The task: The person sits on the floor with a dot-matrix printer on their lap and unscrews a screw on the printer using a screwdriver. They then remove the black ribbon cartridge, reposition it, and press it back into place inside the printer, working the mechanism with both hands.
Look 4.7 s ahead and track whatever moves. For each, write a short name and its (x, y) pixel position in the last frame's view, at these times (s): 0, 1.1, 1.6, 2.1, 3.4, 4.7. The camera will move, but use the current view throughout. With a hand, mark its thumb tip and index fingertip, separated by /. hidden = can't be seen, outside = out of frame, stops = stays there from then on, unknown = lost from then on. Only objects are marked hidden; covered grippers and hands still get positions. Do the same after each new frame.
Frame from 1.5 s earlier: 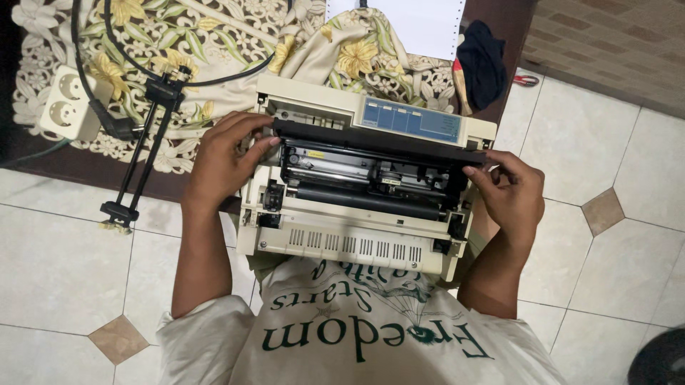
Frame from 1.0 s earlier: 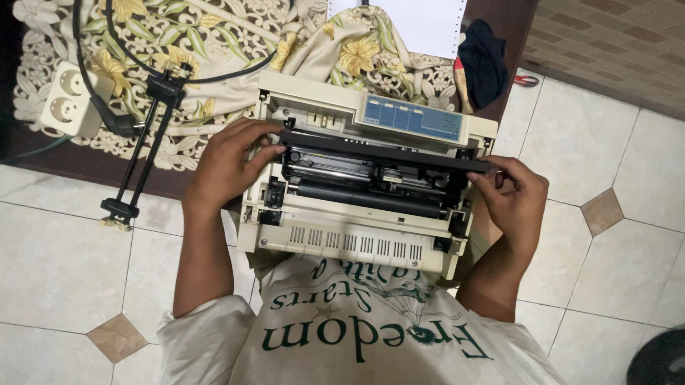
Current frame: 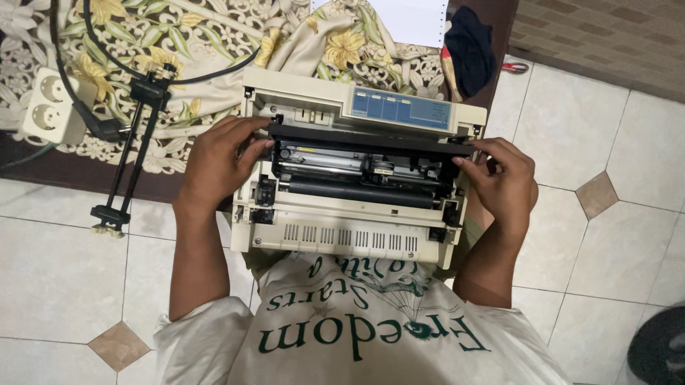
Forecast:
black ribbon cartridge: (369, 139) (372, 137) (373, 144) (370, 145) (361, 165) (354, 153)
left hand: (269, 144)/(268, 121) (272, 136)/(268, 117) (271, 142)/(269, 120) (271, 141)/(270, 121) (264, 160)/(269, 143) (260, 171)/(264, 158)
right hand: (456, 162)/(471, 144) (461, 158)/(473, 142) (458, 166)/(468, 147) (459, 169)/(469, 151) (452, 196)/(458, 176) (445, 174)/(446, 160)

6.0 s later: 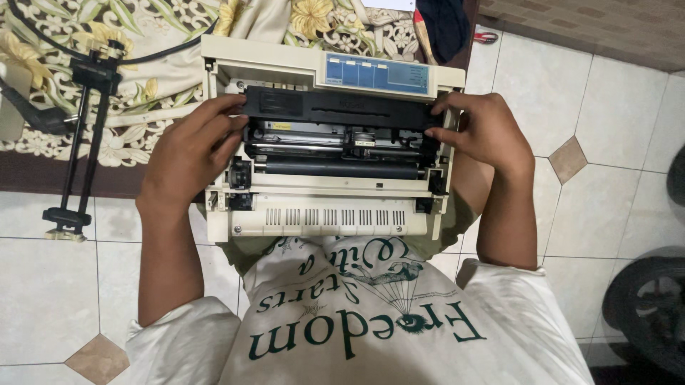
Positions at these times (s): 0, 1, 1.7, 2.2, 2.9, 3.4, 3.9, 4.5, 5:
black ribbon cartridge: (341, 109) (342, 111) (345, 105) (344, 105) (345, 106) (350, 106) (350, 104) (351, 94) (351, 94)
left hand: (240, 138)/(240, 123) (249, 122)/(254, 87) (248, 105)/(256, 78) (258, 107)/(259, 84) (259, 114)/(267, 89) (267, 112)/(271, 83) (274, 117)/(276, 90) (341, 136)/(347, 110) (346, 138)/(349, 128)
right hand: (430, 134)/(437, 112) (431, 136)/(430, 105) (432, 130)/(433, 101) (433, 130)/(435, 100) (431, 130)/(435, 102) (433, 126)/(436, 99) (437, 124)/(442, 107) (400, 138)/(402, 122) (404, 137)/(404, 127)

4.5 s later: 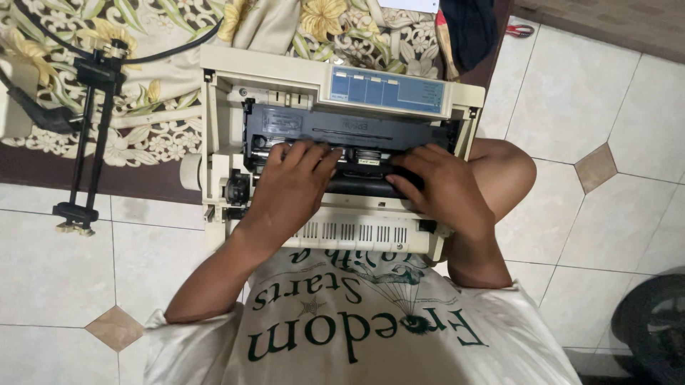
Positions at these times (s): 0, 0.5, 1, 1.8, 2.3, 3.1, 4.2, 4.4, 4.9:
left hand: (331, 177)/(338, 151) (335, 178)/(340, 168) (340, 177)/(339, 170) (338, 169)/(337, 164) (337, 172)/(335, 168) (331, 178)/(335, 167) (323, 178)/(344, 164) stops
right hand: (392, 180)/(396, 164) (396, 180)/(398, 170) (447, 155)/(450, 147) (453, 161)/(439, 147) (435, 146)/(447, 152) (436, 154)/(443, 150) (388, 178)/(389, 171) (387, 181)/(387, 172) (396, 183)/(389, 173)

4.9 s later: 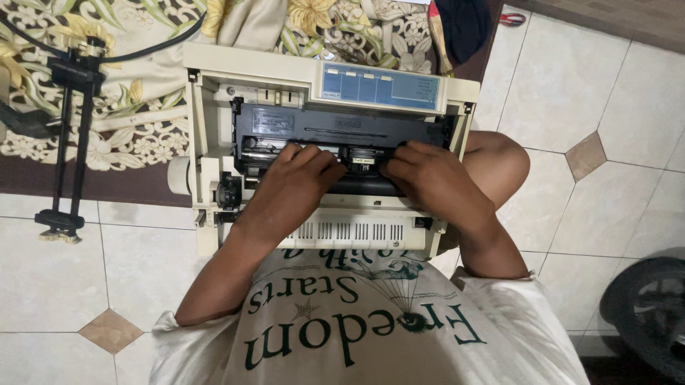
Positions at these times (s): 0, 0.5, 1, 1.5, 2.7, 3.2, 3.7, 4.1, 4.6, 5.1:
left hand: (324, 187)/(340, 170) (319, 187)/(339, 173) (340, 192)/(346, 178) (329, 184)/(347, 173) (343, 182)/(343, 178) (337, 183)/(342, 179) (338, 181)/(346, 174) (338, 182)/(343, 178) (329, 176)/(336, 169) (317, 182)/(341, 165)
right hand: (393, 183)/(386, 173) (394, 186)/(381, 174) (390, 187)/(376, 175) (388, 186)/(373, 174) (376, 188)/(374, 177) (385, 184)/(378, 175) (378, 184)/(379, 174) (382, 186)/(377, 176) (394, 186)/(385, 170) (398, 185)/(389, 174)

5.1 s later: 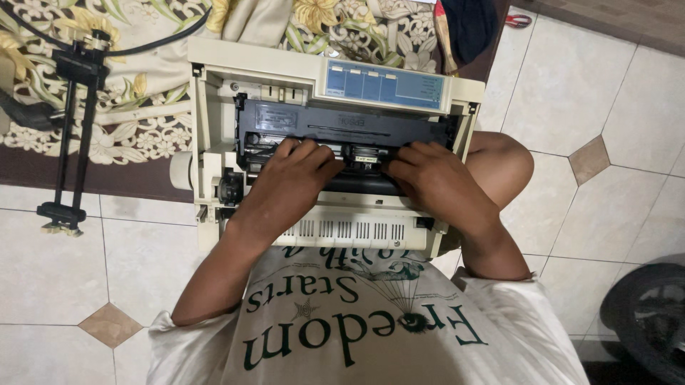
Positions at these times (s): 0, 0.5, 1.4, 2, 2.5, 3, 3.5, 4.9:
left hand: (318, 181)/(342, 163) (333, 181)/(342, 166) (352, 183)/(357, 165) (351, 175)/(357, 158) (351, 172)/(352, 160) (353, 173)/(358, 158) (350, 169)/(351, 161) (342, 174)/(354, 163)
right hand: (399, 185)/(389, 174) (389, 183)/(381, 167) (380, 183)/(376, 169) (378, 177)/(375, 161) stops

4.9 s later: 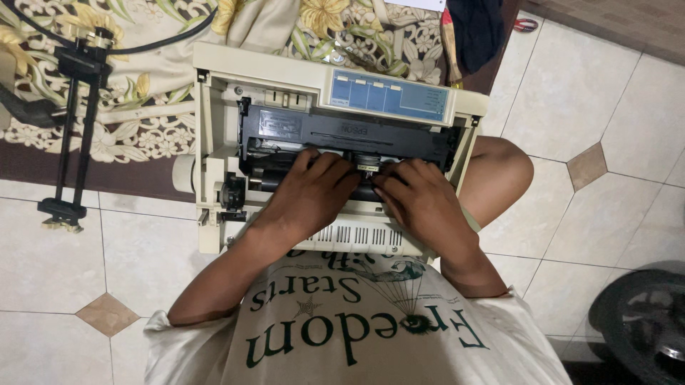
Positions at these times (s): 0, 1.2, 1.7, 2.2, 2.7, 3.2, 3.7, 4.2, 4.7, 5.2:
right hand: (377, 194)/(378, 183) (383, 196)/(379, 184) (386, 202)/(378, 183) (389, 204)/(381, 186) (381, 196)/(381, 184) stops

